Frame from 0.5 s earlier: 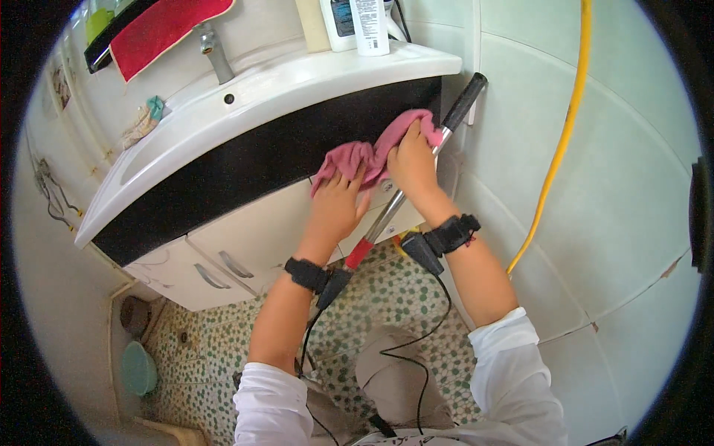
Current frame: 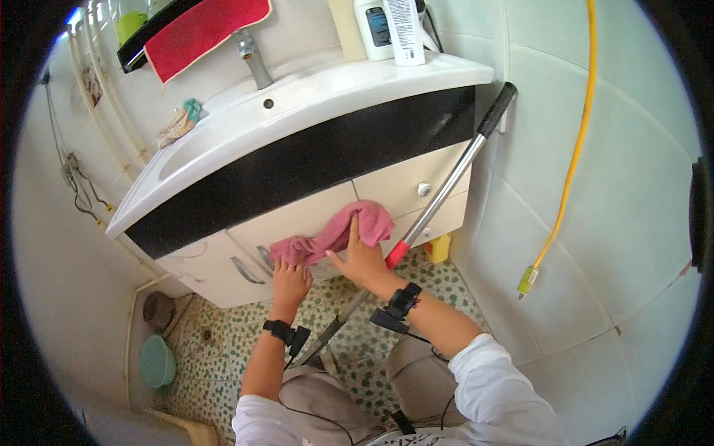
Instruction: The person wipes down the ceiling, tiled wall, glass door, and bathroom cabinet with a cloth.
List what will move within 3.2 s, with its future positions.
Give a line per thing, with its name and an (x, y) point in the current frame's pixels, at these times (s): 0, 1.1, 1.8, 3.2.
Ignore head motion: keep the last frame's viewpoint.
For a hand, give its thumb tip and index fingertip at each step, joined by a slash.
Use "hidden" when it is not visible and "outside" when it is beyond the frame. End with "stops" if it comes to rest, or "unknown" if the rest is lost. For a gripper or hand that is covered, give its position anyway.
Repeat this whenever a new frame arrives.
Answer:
pink cloth: (335, 233) (320, 246) (346, 243) (423, 173)
left hand: (309, 268)/(301, 247) (317, 265)/(303, 244) (339, 267)/(337, 244) (415, 183)/(424, 164)
right hand: (334, 253)/(359, 213) (322, 269)/(325, 232) (346, 266)/(354, 234) (433, 204)/(435, 201)

